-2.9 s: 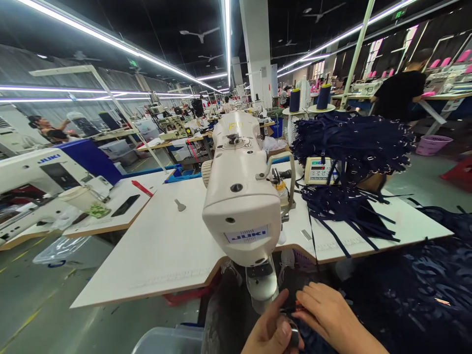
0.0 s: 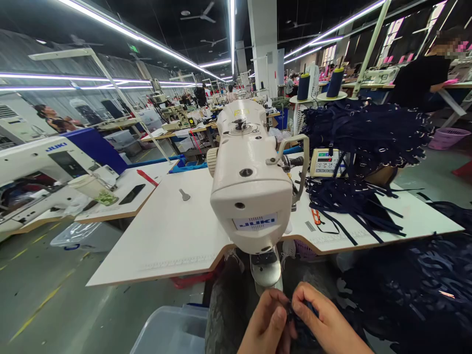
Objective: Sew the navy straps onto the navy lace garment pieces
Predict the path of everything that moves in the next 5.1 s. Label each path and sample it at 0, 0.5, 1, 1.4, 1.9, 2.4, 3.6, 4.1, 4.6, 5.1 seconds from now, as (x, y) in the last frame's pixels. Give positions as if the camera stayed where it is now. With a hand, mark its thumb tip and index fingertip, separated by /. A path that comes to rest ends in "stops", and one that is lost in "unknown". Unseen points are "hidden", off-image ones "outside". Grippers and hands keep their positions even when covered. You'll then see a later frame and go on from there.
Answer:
navy lace garment piece: (308, 337) (308, 337) (308, 337) (308, 337) (308, 337) (308, 337) (308, 337) (308, 337) (308, 337) (331, 313)
left hand: (282, 306)/(287, 306) (282, 308)/(287, 309) (286, 311)/(289, 311) (287, 315)/(287, 313) (287, 314)/(286, 312) (288, 316)/(289, 305) (254, 268)/(255, 266) (249, 264)/(248, 241) (246, 261)/(262, 257) (302, 325)/(297, 320)
right hand: (291, 299)/(300, 318) (291, 303)/(300, 320) (293, 302)/(300, 319) (293, 303)/(293, 314) (302, 295)/(304, 309) (297, 296)/(299, 309) (338, 293)/(342, 308) (327, 296)/(312, 271) (327, 294)/(311, 265) (359, 257)/(351, 239)

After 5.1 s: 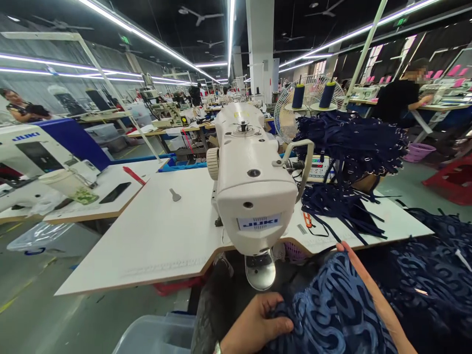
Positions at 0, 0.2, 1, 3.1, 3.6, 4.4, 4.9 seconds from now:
navy lace garment piece: (330, 311) (328, 312) (325, 319) (269, 324) (268, 295) (264, 287) (266, 284)
left hand: (297, 328)/(291, 323) (294, 328)/(292, 324) (292, 336)/(292, 329) (255, 294)/(257, 297) (260, 312)/(269, 289) (256, 286)/(263, 268) (263, 281)/(262, 265)
right hand: (349, 259)/(341, 242) (342, 261)/(334, 245) (344, 269)/(332, 253) (270, 299)/(265, 303) (269, 274)/(256, 270) (271, 251)/(273, 253) (270, 249)/(269, 249)

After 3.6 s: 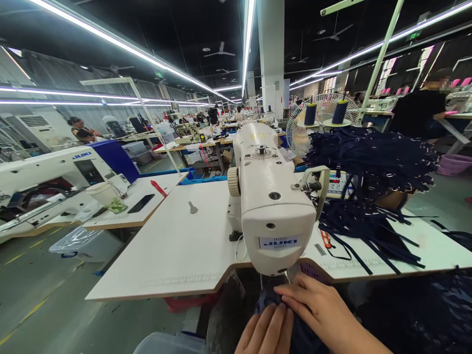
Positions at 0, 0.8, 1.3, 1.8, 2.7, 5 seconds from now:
navy lace garment piece: (288, 320) (285, 310) (286, 308) (287, 308) (286, 306) (297, 345)
left hand: (280, 338)/(289, 314) (275, 308)/(281, 289) (282, 304)/(280, 286) stops
right hand: (288, 297)/(274, 290) (289, 271)/(290, 273) (288, 268)/(286, 268) (287, 268)/(286, 267) (286, 267)/(285, 267) (293, 309)/(285, 306)

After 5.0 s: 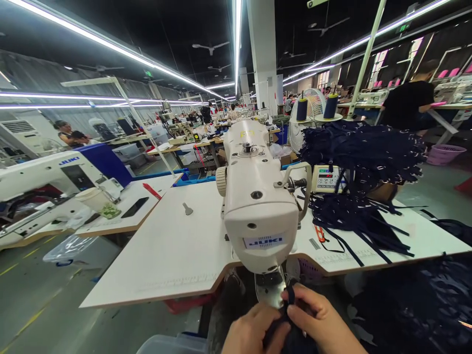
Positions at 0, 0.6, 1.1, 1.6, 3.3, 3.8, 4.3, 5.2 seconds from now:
navy lace garment piece: (289, 340) (271, 310) (270, 319) (278, 318) hidden (270, 324) (256, 303) (273, 312)
navy strap: (290, 295) (279, 270) (281, 265) (282, 265) (287, 277) (323, 258) (299, 280) (287, 268)
right hand: (285, 306)/(278, 303) (277, 271)/(274, 258) (279, 277)/(274, 268) (279, 275)/(274, 266) (277, 283)/(278, 293) (316, 256)/(311, 261) (303, 265)/(290, 276) (279, 276)/(277, 269)

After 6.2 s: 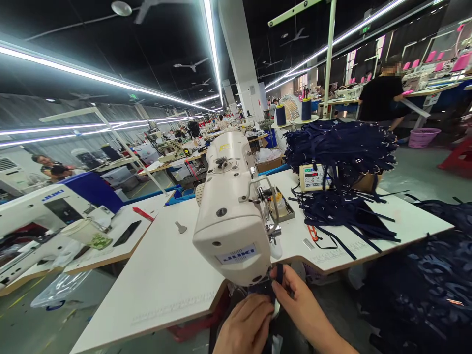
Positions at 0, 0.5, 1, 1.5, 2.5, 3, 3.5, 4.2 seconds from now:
navy lace garment piece: (265, 325) (267, 331) (267, 330) (268, 329) (258, 313) (257, 309) (253, 307) (261, 310)
left hand: (267, 316)/(275, 310) (261, 311)/(270, 304) (265, 316)/(275, 312) (265, 323)/(273, 309) (265, 303)/(267, 291) (264, 303)/(268, 291) (264, 315)/(264, 294) (268, 315)/(269, 295)
right hand: (274, 281)/(270, 279) (274, 282)/(270, 280) (275, 281)/(270, 279) (274, 282)/(270, 281) (257, 258)/(255, 257) (257, 257)/(256, 253) (254, 256)/(253, 250) (264, 263)/(254, 262)

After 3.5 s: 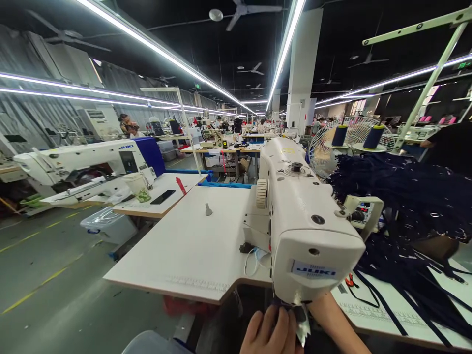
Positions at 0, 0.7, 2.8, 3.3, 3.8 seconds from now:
navy lace garment piece: (284, 325) (293, 332) hidden hidden (292, 352)
right hand: (286, 269)/(284, 261) (296, 282)/(283, 274) unknown

